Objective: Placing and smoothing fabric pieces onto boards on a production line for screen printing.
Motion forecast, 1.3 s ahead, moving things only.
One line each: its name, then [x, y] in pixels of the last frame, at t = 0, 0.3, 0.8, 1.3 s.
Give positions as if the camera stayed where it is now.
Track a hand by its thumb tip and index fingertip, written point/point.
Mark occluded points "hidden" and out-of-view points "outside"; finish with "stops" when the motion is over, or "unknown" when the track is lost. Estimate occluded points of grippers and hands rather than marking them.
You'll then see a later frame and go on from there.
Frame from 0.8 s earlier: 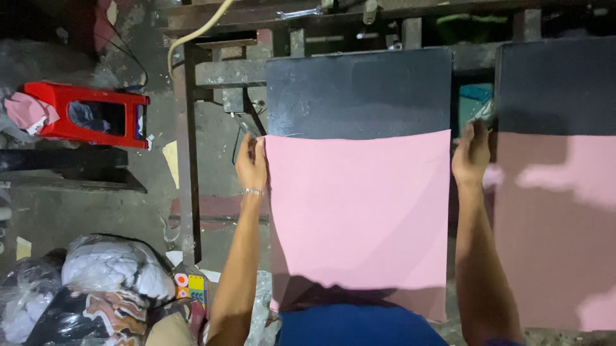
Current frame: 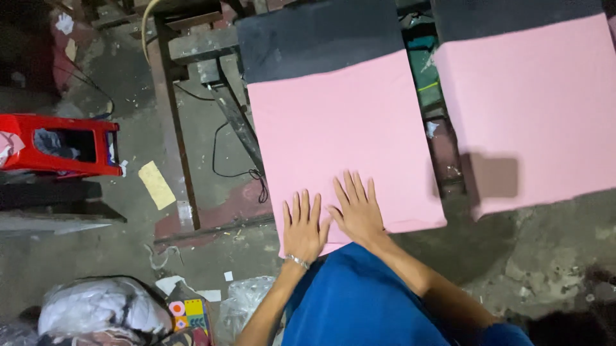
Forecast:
left hand: [330, 218]/[320, 194] [283, 286]/[284, 268] outside [12, 277]/[9, 278]
right hand: [329, 209]/[334, 180] [355, 245]/[343, 231] outside [53, 262]/[49, 266]

